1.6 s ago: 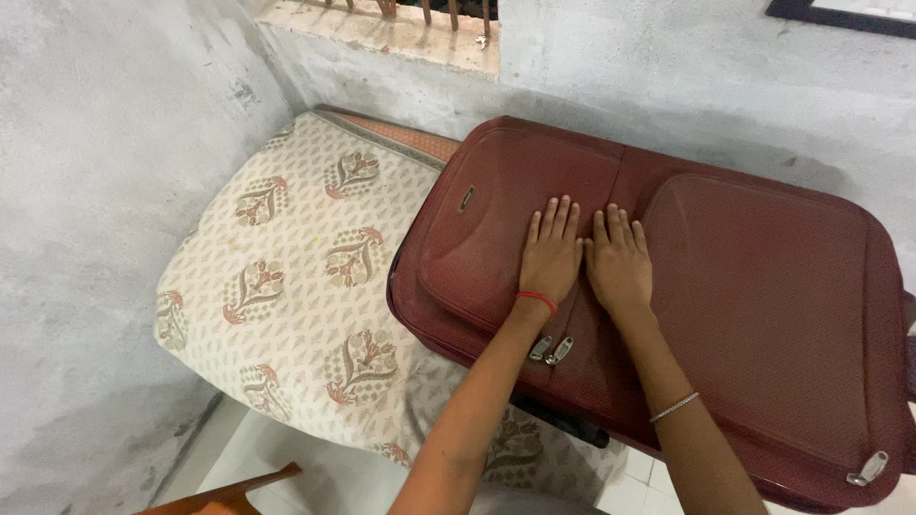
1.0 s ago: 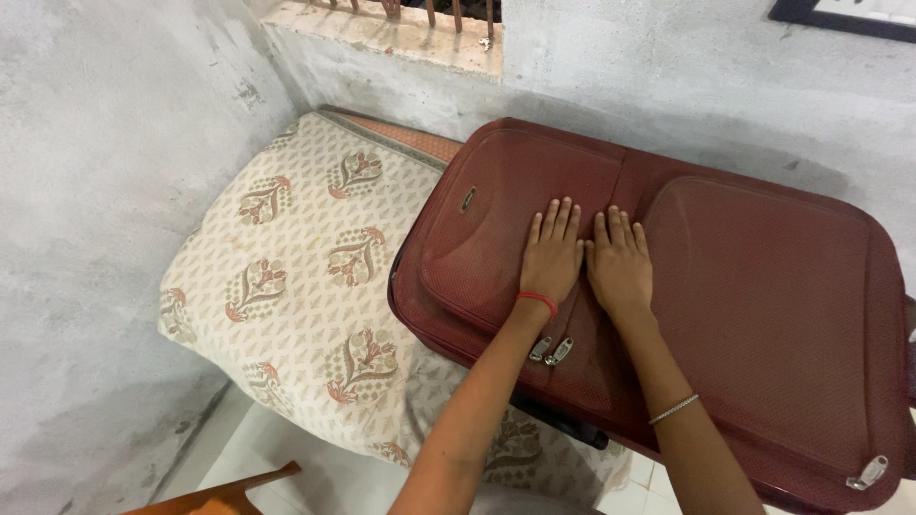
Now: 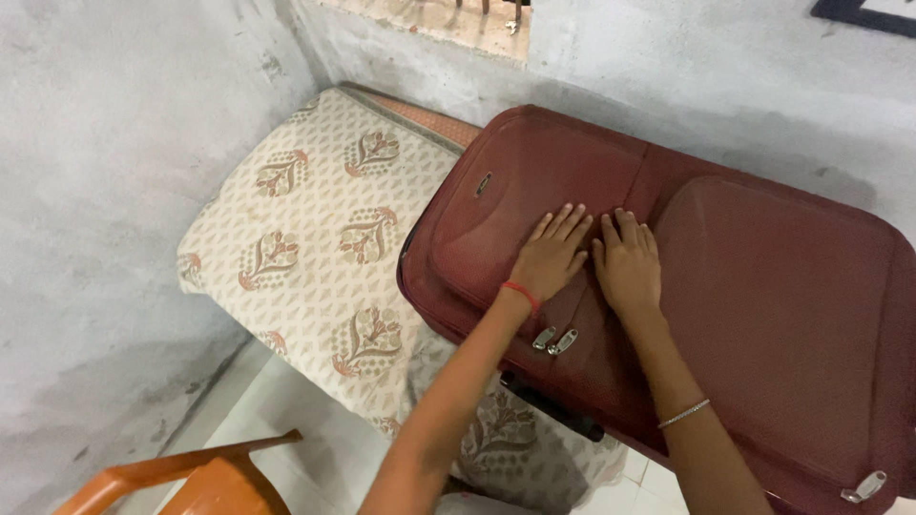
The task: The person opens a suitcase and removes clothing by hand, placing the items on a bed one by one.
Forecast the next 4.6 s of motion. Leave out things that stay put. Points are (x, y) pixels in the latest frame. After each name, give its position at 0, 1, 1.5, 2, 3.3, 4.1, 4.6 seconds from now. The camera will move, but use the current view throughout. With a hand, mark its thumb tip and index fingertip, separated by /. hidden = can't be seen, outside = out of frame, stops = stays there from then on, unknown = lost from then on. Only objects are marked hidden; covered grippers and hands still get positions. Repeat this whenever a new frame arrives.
maroon suitcase lid: (673, 293) (634, 329) (725, 275) (885, 139) outside (732, 47) (732, 47)
lilac printed T-shirt: hidden hidden (543, 259) (543, 259) (543, 259) (550, 249) (565, 249)
left hand: (584, 251)/(587, 214) (496, 335)/(516, 306) (547, 217)/(553, 152) (716, 129)/(790, 53) (703, 100)/(740, 23) (515, 258)/(482, 230) (558, 243)/(550, 244)
right hand: (598, 238)/(609, 215) (508, 338)/(524, 307) (596, 308)/(609, 271) (757, 139)/(788, 60) (763, 77)/(822, 5) (595, 239)/(625, 204) (584, 258)/(603, 228)

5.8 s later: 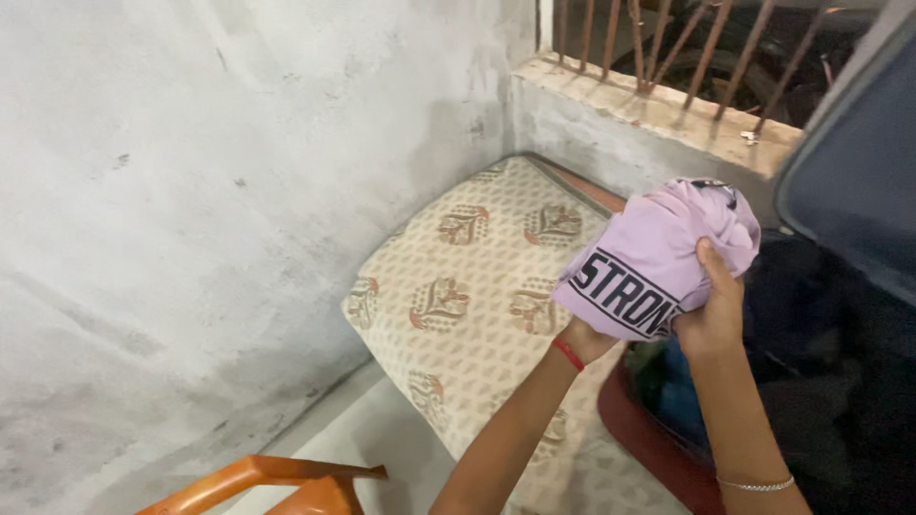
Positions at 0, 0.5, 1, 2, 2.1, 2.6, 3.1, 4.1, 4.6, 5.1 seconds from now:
lilac printed T-shirt: (658, 260) (574, 288) (530, 255) (507, 192) (505, 196) (489, 177) stops
navy zippered garment: hidden hidden hidden hidden hidden hidden hidden (727, 293) (718, 301) (662, 220)
left hand: (629, 294)/(636, 272) (534, 274)/(550, 275) (506, 251)/(518, 261) (488, 194)/(481, 191) (490, 199)/(477, 186) (518, 215)/(515, 190) (543, 230)/(545, 195) (717, 330)/(686, 291) (722, 319)/(692, 298) (632, 180)/(641, 182)
right hand: (700, 244)/(702, 218) (607, 272)/(604, 265) (554, 243)/(555, 235) (525, 198)/(533, 202) (530, 209)/(550, 216) (524, 214)/(535, 211) (544, 214)/(557, 206) (746, 312)/(753, 297) (710, 337)/(747, 280) (691, 328)/(745, 262)

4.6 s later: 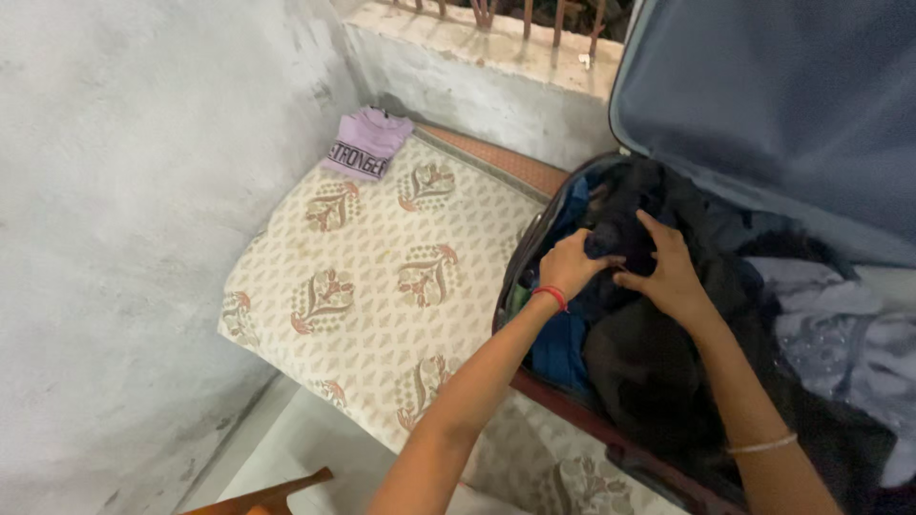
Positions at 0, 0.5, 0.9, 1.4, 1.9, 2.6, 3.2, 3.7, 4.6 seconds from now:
navy zippered garment: (618, 240) (543, 173) (491, 221) (442, 213) (389, 153) (401, 140) stops
dark grey garment: (666, 365) (666, 365) (666, 365) (666, 365) (666, 365) (666, 365) (666, 365) (666, 365) (665, 325)
left hand: (624, 260)/(594, 241) (499, 135)/(512, 132) (443, 177)/(467, 176) (401, 224)/(419, 219) (354, 141)/(358, 135) (417, 198)/(410, 181) (425, 191)/(421, 156) (472, 212)/(470, 165) (649, 324)/(650, 315)
right hand: (617, 281)/(641, 214) (597, 278)/(636, 195) (519, 228)/(524, 204) (468, 211)/(473, 198) (419, 153)/(422, 146) (425, 180)/(453, 159) (425, 187)/(438, 158) (475, 202)/(488, 162) (685, 293)/(716, 248)

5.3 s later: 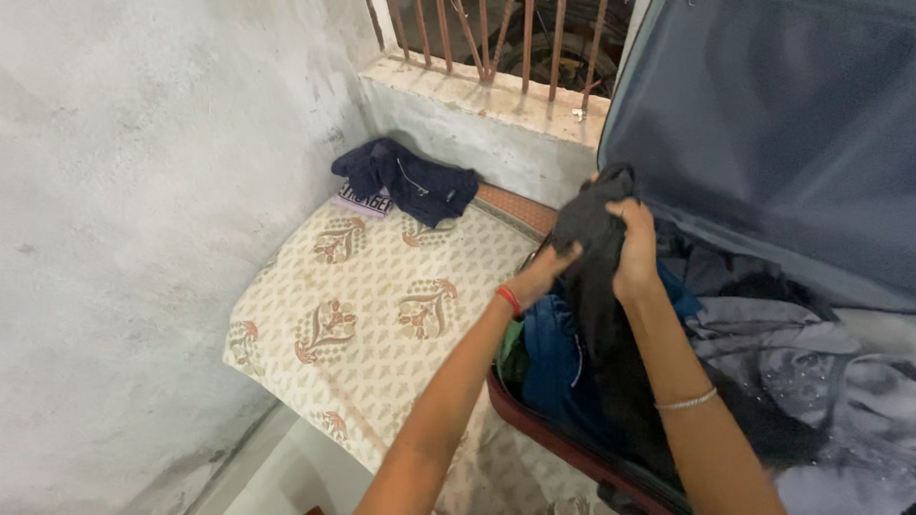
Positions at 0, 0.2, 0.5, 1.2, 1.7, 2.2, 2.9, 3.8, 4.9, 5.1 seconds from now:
dark grey garment: (604, 279) (582, 244) (586, 265) (584, 280) (494, 243) (382, 225) (370, 158) (435, 181) stops
left hand: (573, 253)/(579, 235) (575, 313)/(589, 297) (567, 272)/(580, 267) (556, 285)/(545, 262) (468, 240)/(487, 230) (382, 239)/(393, 236) (371, 164)/(382, 160) (431, 219)/(423, 204) (458, 222)/(463, 197) (494, 245)/(499, 218)
right hand: (615, 207)/(599, 186) (620, 155)/(607, 127) (633, 179)/(617, 155) (642, 327)/(648, 315) (568, 271)/(553, 251) (430, 235)/(419, 228) (416, 163)/(412, 159) (456, 225)/(461, 223) (471, 213)/(469, 207) (509, 232)/(507, 226)

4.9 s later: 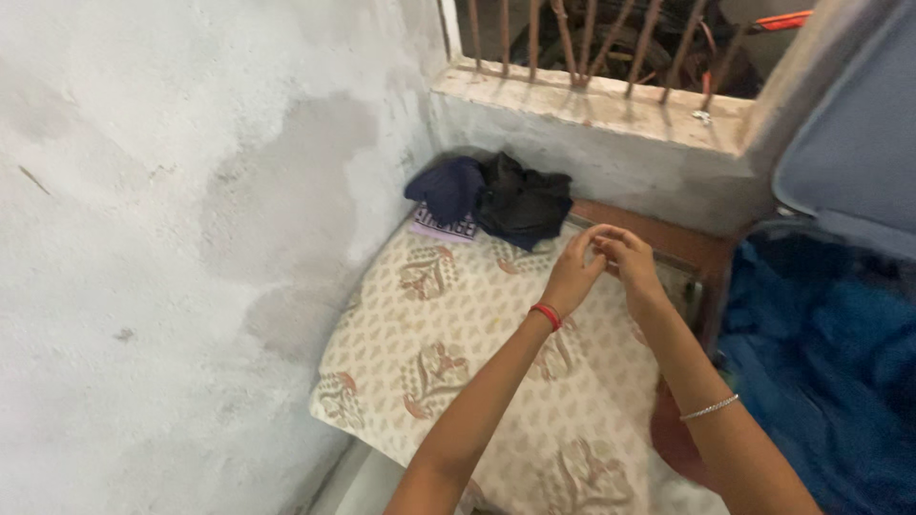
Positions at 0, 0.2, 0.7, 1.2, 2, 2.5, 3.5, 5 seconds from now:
teal blue garment: (823, 358) (823, 358) (823, 358) (831, 363) (827, 360) (774, 331) (674, 316) (509, 217)
left hand: (605, 256)/(606, 225) (657, 281)/(656, 247) (733, 363)/(727, 312) (757, 306)/(737, 283) (774, 359)/(803, 289) (703, 277)/(699, 276) (648, 301)/(643, 302) (462, 205)/(464, 202)
right hand: (607, 241)/(598, 232) (658, 261)/(649, 252) (737, 373)/(777, 319) (807, 307)/(816, 273) (789, 362)/(781, 317) (781, 379)/(806, 290) (698, 314)/(695, 303) (558, 213)/(560, 210)

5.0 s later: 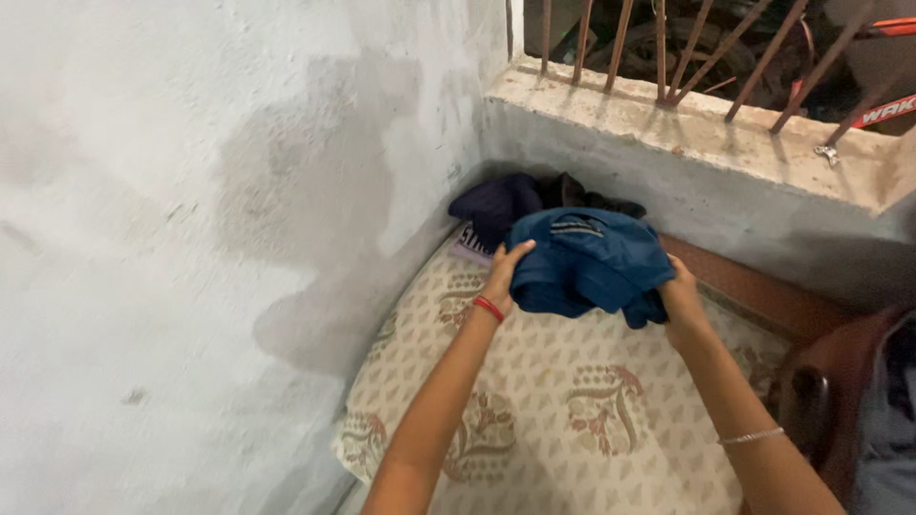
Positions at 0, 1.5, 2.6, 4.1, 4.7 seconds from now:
teal blue garment: (590, 263) (531, 200) stops
left hand: (532, 242)/(530, 234) (631, 295)/(646, 248) outside outside/(892, 409) outside/(897, 377)
right hand: (650, 262)/(649, 254) (635, 289)/(652, 248) outside outside outside

